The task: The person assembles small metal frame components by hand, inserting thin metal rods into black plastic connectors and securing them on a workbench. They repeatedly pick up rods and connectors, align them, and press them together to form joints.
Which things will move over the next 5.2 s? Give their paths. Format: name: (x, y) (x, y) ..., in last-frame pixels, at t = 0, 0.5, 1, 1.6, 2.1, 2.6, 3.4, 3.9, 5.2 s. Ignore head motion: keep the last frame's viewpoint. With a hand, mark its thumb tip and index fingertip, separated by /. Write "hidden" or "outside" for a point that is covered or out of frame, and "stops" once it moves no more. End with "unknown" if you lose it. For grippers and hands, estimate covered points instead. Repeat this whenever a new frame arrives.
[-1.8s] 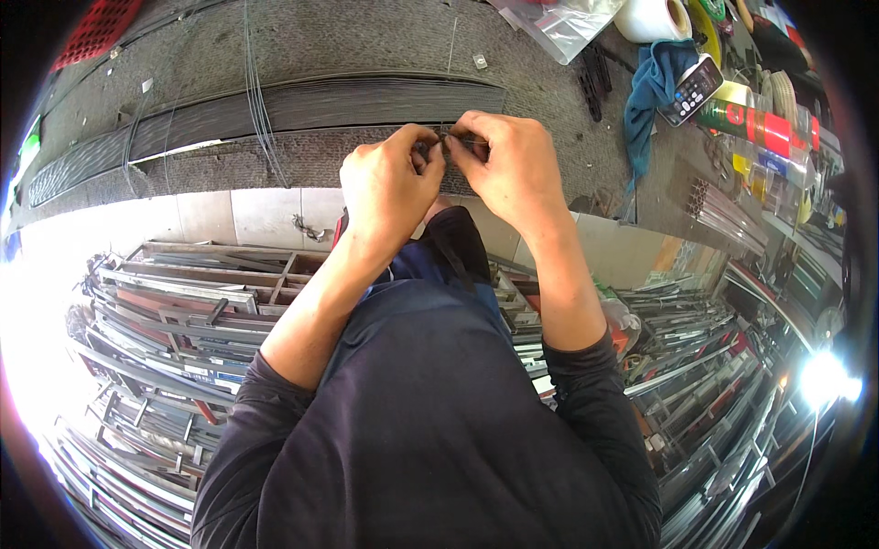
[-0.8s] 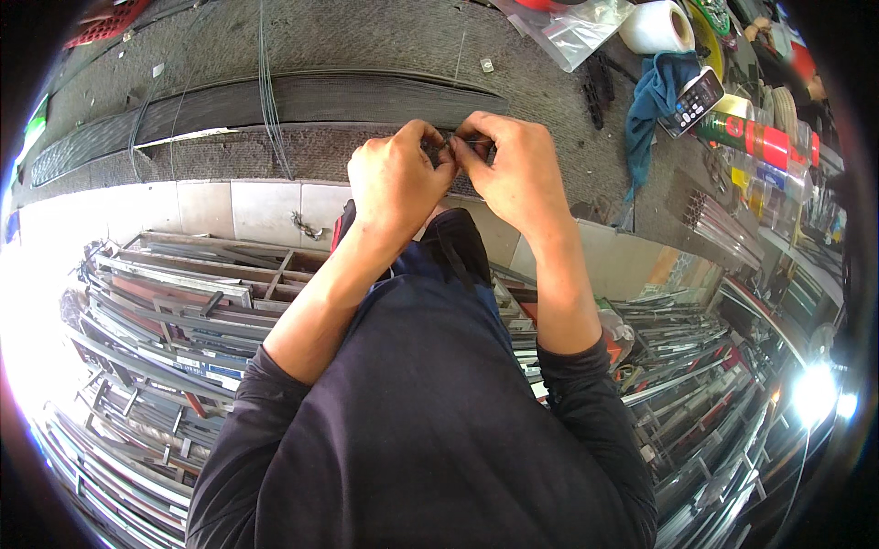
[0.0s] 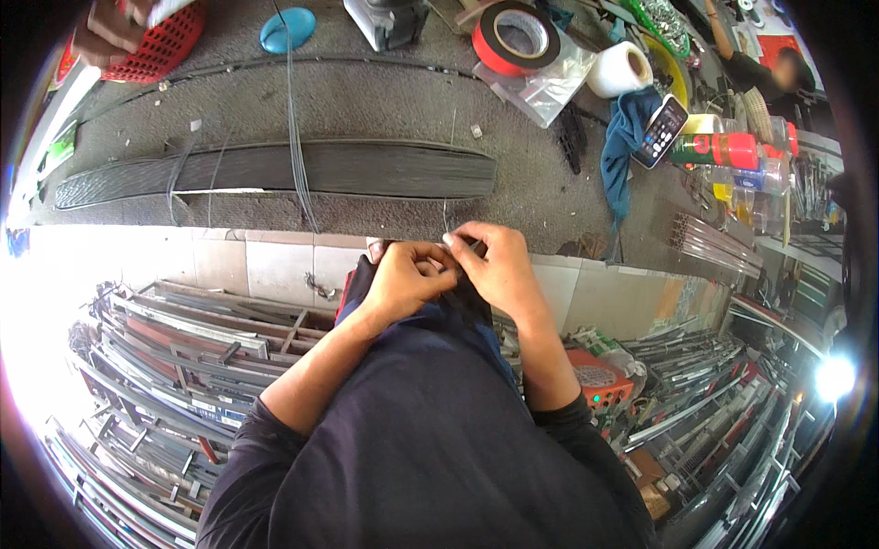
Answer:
small silver clip: (475, 130) (475, 130) (475, 130) (475, 130) (475, 130) (475, 130) (494, 138) (449, 149) (442, 165)
thin grey cord: (446, 226) (457, 218) (455, 141) (468, 145) (479, 150) (469, 149) (473, 126) (439, 141) (452, 160)
left hand: (453, 275)/(448, 270) (456, 217)/(447, 222) (436, 220)/(431, 212) (428, 209)/(422, 203) (430, 209)/(424, 202) (434, 203)/(422, 197) (458, 129)/(455, 125) (429, 159)/(432, 148) (429, 175)/(426, 165)
right hand: (449, 238)/(454, 235) (452, 229)/(461, 230) (456, 137)/(474, 139) outside (478, 147)/(494, 148) (497, 131)/(488, 135) (496, 143)/(492, 148) (452, 151)/(454, 151) (445, 175)/(451, 167)

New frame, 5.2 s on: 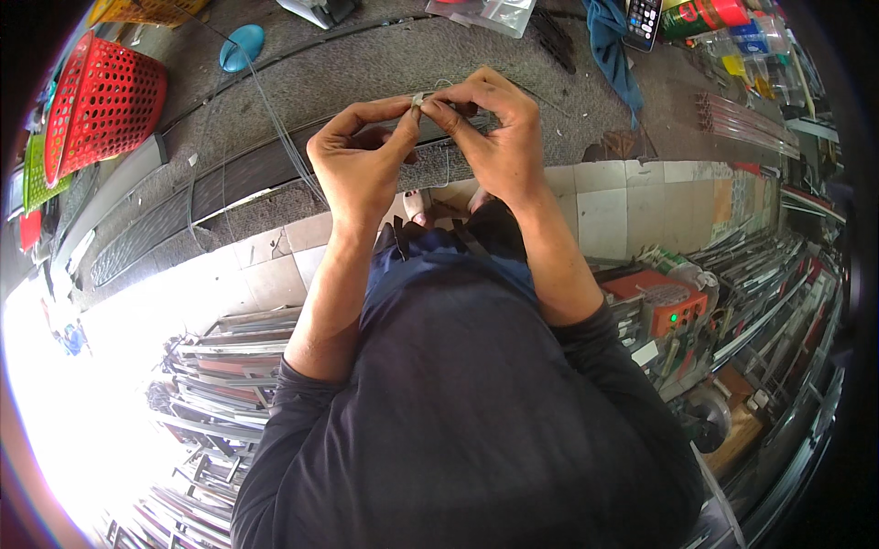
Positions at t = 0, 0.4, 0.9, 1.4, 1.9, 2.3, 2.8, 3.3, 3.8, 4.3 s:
small silver clip: (418, 100) (432, 104) (442, 81) (428, 73) stops
thin grey cord: (429, 93) (444, 84) (461, 77) (416, 38) (441, 41) (450, 52) (462, 54) (466, 49) (465, 52) (434, 45)
left hand: (413, 115)/(407, 108) (419, 117)/(416, 101) (417, 91)/(415, 84) (408, 44)/(415, 49) (431, 57)/(433, 57) (445, 74)/(441, 68) (448, 77)/(439, 55) (463, 59)/(462, 50) (457, 71)/(459, 66) (421, 51)/(425, 46)
right hand: (426, 109)/(430, 99) (438, 112)/(443, 104) (447, 88)/(450, 72) (424, 30)/(419, 30) (447, 18)/(460, 20) (451, 35)/(463, 29) (462, 38)/(482, 47) (462, 41)/(482, 48) (457, 28)/(480, 40) (438, 43)/(451, 55)

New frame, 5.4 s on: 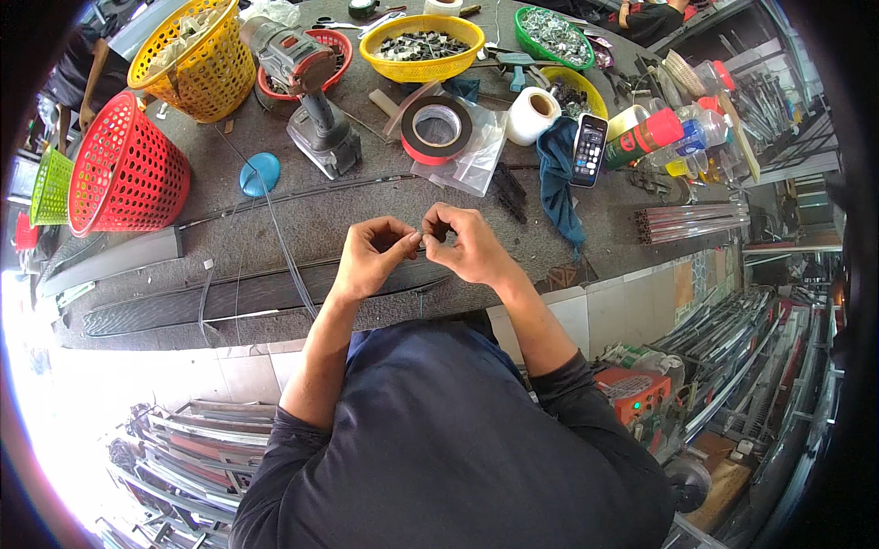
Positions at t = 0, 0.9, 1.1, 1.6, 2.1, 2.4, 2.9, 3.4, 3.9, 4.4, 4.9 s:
thin grey cord: (422, 237) (424, 233) (428, 240) (416, 237) (423, 244) (426, 249) (431, 248) (415, 244) (433, 249) (431, 244) (437, 223)
left hand: (414, 237)/(414, 240) (418, 237)/(414, 235) (424, 247)/(418, 241) (409, 236)/(413, 241) (417, 246)/(416, 249) (416, 248)/(416, 250) (419, 252)/(416, 253) (407, 234)/(410, 232) (417, 251)/(416, 222) (420, 245)/(420, 243) (429, 231)/(426, 225)
right hand: (421, 241)/(425, 232) (428, 245)/(432, 232) (430, 245)/(438, 238) (424, 241)/(428, 233) (428, 252)/(433, 243) (431, 256)/(439, 249) (440, 235)/(447, 232) (417, 254)/(427, 249) (437, 247)/(445, 246) (435, 230)/(444, 226) (437, 233)/(447, 229)

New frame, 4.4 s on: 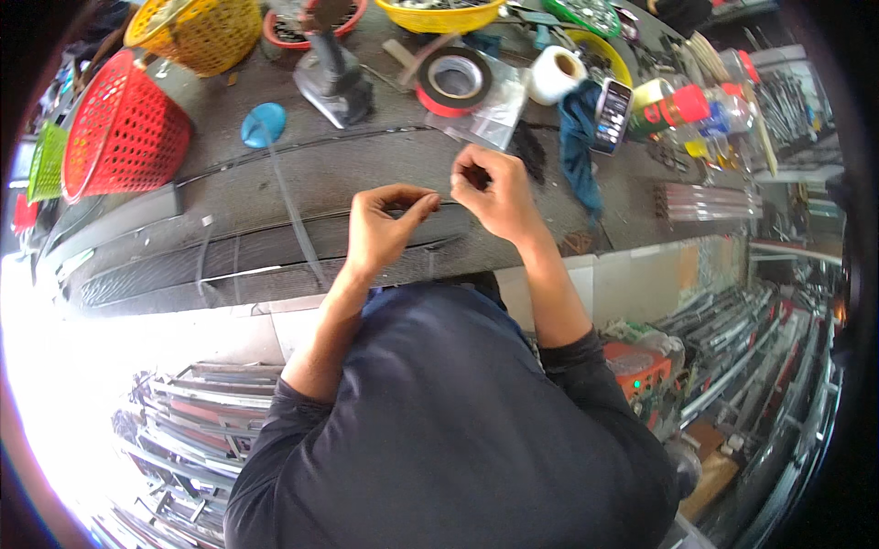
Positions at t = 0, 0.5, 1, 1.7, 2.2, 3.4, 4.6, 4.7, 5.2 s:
thin grey cord: (446, 199) (452, 178) (452, 182) (442, 197) (442, 200) (435, 208) (436, 220) (435, 215) (439, 207)
left hand: (435, 200)/(434, 198) (444, 186)/(441, 180) (438, 193)/(439, 191) (435, 201)/(436, 199) (434, 208)/(432, 200) (432, 213)/(429, 205) (430, 213)/(429, 222) (431, 212)/(430, 220) (429, 200)/(430, 207)
right hand: (452, 185)/(461, 181) (452, 189)/(463, 186) (460, 171)/(465, 172) (441, 205)/(448, 206) (444, 202)/(445, 205) (438, 214)/(448, 206) (442, 228)/(447, 218) (443, 225)/(449, 215) (447, 211)/(459, 206)

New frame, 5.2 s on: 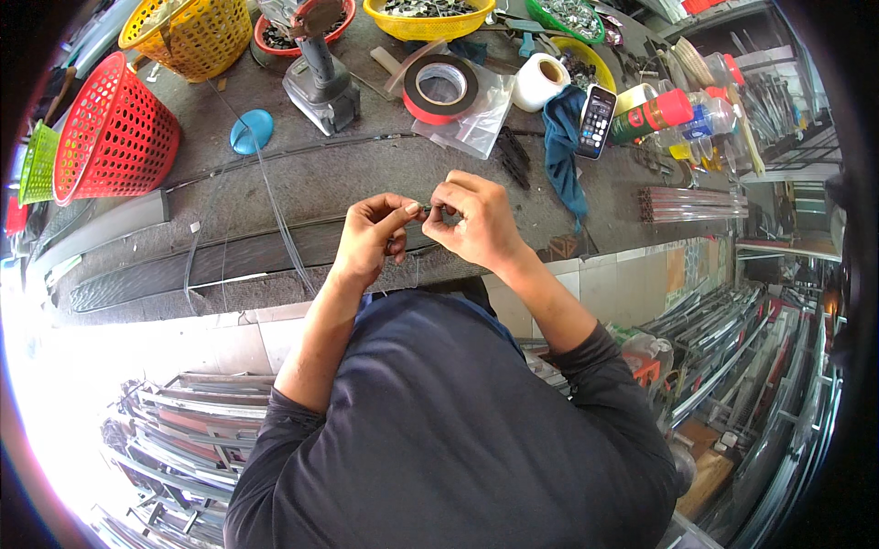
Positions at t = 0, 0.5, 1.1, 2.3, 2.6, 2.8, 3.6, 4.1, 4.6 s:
thin grey cord: (423, 213) (431, 214) (419, 271) (418, 302) (413, 262) (422, 263) (460, 265) stops
small black plastic connector: hidden hidden hidden (412, 297) (417, 233) (415, 228) (419, 219) stops
left hand: (413, 206)/(414, 212) (426, 218)/(422, 214) (362, 219)/(360, 199) (438, 317)/(434, 309) (406, 287)/(416, 270) (400, 252)/(410, 236) (404, 232)/(407, 221) (407, 226)/(407, 212) (398, 228)/(402, 215)
right hand: (431, 216)/(443, 211) (435, 221)/(441, 229) (424, 268)/(433, 262) (416, 257)/(410, 260) (426, 245)/(426, 235) (423, 235)/(425, 225) (430, 224)/(427, 213) (431, 227)/(426, 213) (425, 233)/(422, 214)

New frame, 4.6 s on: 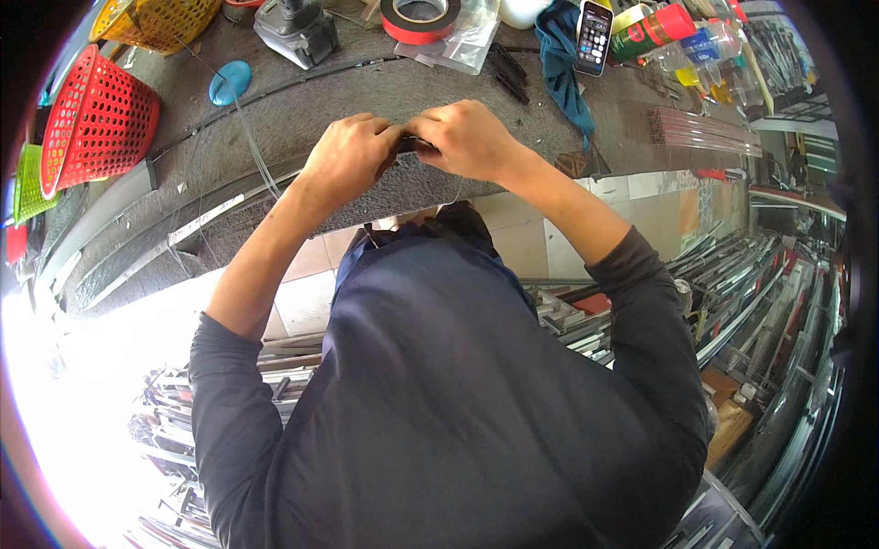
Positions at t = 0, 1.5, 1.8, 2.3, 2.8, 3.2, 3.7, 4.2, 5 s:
long dark pleated mesh bundle: (238, 191) (243, 194) (240, 194) (238, 189) (235, 193) (258, 205) stops
thin grey cord: (457, 189) (457, 189) (457, 189) (457, 189) (436, 207) (421, 220) (383, 212) hidden hidden
small black plastic connector: (407, 143) (404, 140) (405, 136) (405, 135) (407, 148) (413, 181) hidden hidden hidden
left hand: (390, 153)/(392, 139) (383, 142)/(390, 121) (386, 143)/(394, 133) (388, 139)/(395, 128) (390, 157)/(391, 136) (395, 199)/(392, 148) (257, 385)/(339, 270) (327, 441)/(465, 378) (397, 166)/(390, 133)
right hand: (419, 156)/(414, 135) (418, 144)/(424, 130) (416, 143)/(422, 129) (417, 146)/(423, 131) (419, 147)/(420, 123) (425, 244)/(425, 254) (407, 219)/(400, 206) (431, 206)/(428, 197) (428, 134)/(426, 125)

